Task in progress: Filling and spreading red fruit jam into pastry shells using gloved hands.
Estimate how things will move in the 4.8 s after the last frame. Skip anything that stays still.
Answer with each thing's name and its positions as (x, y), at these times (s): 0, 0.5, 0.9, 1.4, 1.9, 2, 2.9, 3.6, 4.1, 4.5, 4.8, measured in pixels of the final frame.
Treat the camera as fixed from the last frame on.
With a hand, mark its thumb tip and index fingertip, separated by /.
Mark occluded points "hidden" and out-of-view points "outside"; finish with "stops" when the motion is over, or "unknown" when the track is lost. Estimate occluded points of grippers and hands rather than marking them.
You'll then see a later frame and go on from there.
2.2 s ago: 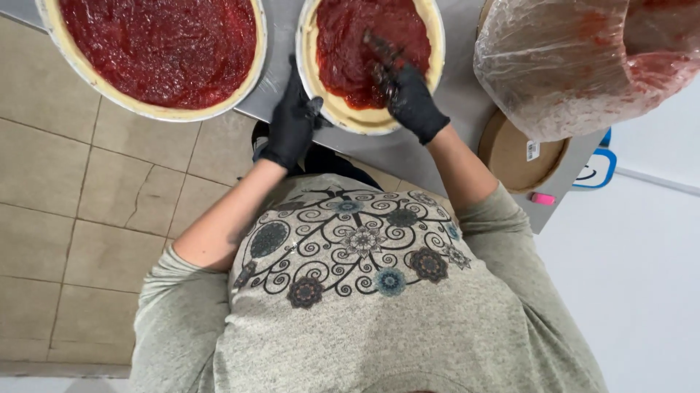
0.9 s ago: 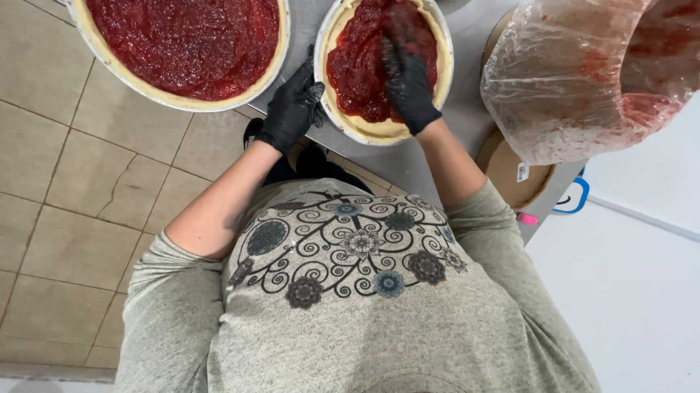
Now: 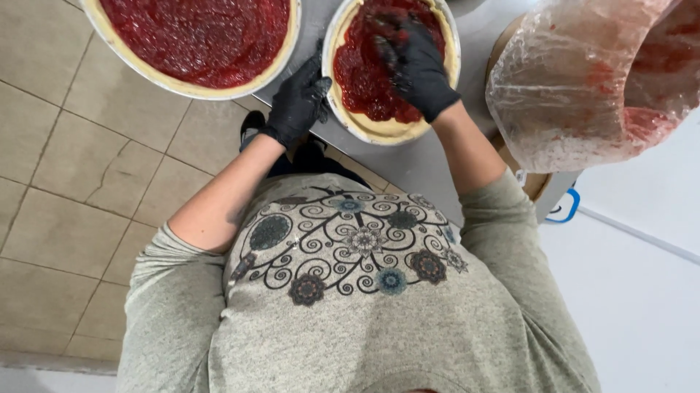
left hand: (327, 83)/(327, 51) (327, 83)/(326, 51) (329, 84)/(328, 53) (328, 85)/(329, 55) (326, 87)/(322, 44) (328, 86)/(321, 37) (318, 96)/(314, 46) (332, 81)/(329, 51) stops
right hand: (383, 47)/(380, 20) (394, 85)/(380, 65) (382, 69)/(369, 36) (389, 81)/(370, 55) (421, 45)/(422, 15) (417, 45)/(422, 11) (392, 62)/(377, 38) (384, 109)/(369, 95) (391, 48)/(383, 25) (395, 52)/(382, 25) (430, 36)/(424, 15)

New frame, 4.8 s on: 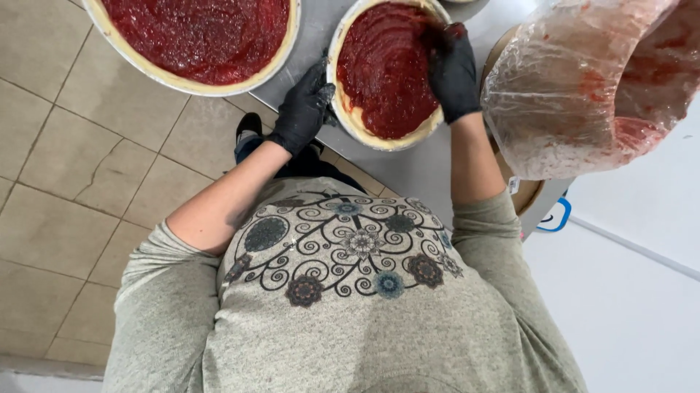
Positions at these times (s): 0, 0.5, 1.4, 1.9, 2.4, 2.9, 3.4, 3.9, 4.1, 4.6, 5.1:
left hand: (330, 86)/(329, 56) (334, 104)/(326, 66) (325, 71)/(324, 42) (327, 74)/(326, 47) (328, 74)/(329, 47) (329, 80)/(331, 51) (330, 83)/(333, 57) (328, 83)/(329, 55) (328, 82)/(330, 56) (327, 80)/(328, 51) (327, 79)/(328, 49)
right hand: (429, 40)/(423, 19) (429, 59)/(422, 33) (391, 115)/(367, 91) (379, 98)/(363, 82) (383, 114)/(364, 95) (373, 85)/(356, 66) (374, 59)/(360, 46) (387, 73)/(363, 58) (382, 76)/(363, 67) (404, 40)/(393, 13) (383, 60)/(383, 17)

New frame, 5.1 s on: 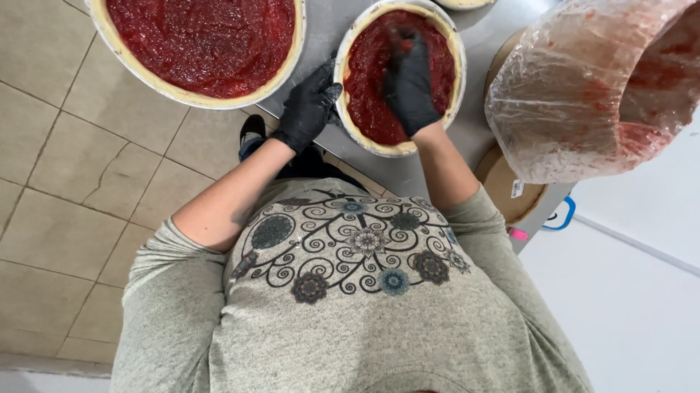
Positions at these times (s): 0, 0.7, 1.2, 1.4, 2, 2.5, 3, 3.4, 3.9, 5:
small pie tin with jam-filled pastry shell: (399, 76) (398, 75) (400, 80) (402, 75) (403, 76) (409, 82) (412, 83) (406, 81) (392, 69) (392, 76)
left hand: (339, 88)/(341, 60) (340, 86)/(340, 58) (340, 87)/(342, 61) (338, 85)/(338, 60) (344, 121)/(332, 75) (343, 102)/(340, 48) (339, 112)/(337, 78) (342, 111)/(342, 80) (318, 81)/(313, 48) (322, 83)/(324, 52)
right hand: (393, 70)/(395, 30) (398, 124)/(387, 115) (398, 58)/(388, 37) (424, 51)/(420, 19) (407, 56)/(407, 17) (375, 127)/(373, 99) (387, 111)/(380, 98) (410, 57)/(407, 23) (381, 107)/(366, 91) (436, 68)/(421, 48)

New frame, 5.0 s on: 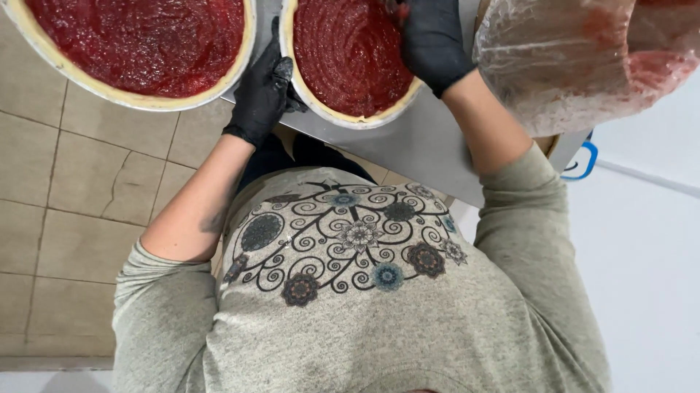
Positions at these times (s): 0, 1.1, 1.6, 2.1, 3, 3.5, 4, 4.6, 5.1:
small pie tin with jam-filled pastry shell: (354, 46) (355, 44) (353, 43) (337, 49) (485, 71) stops
left hand: (291, 64)/(286, 28) (294, 64)/(289, 36) (294, 67)/(291, 39) (288, 67)/(286, 41) (274, 107)/(285, 80) (274, 96)/(287, 80) (365, 127)/(380, 104) (316, 107)/(328, 89) (307, 107)/(317, 84)
right hand: (413, 24)/(392, 3) (421, 69)/(406, 67) (386, 42)/(371, 38) (425, 53)/(401, 32) (519, 48)/(444, 4) (519, 52)/(536, 27) (530, 13)/(542, 2) (560, 71)/(572, 64) (571, 81)/(607, 78)

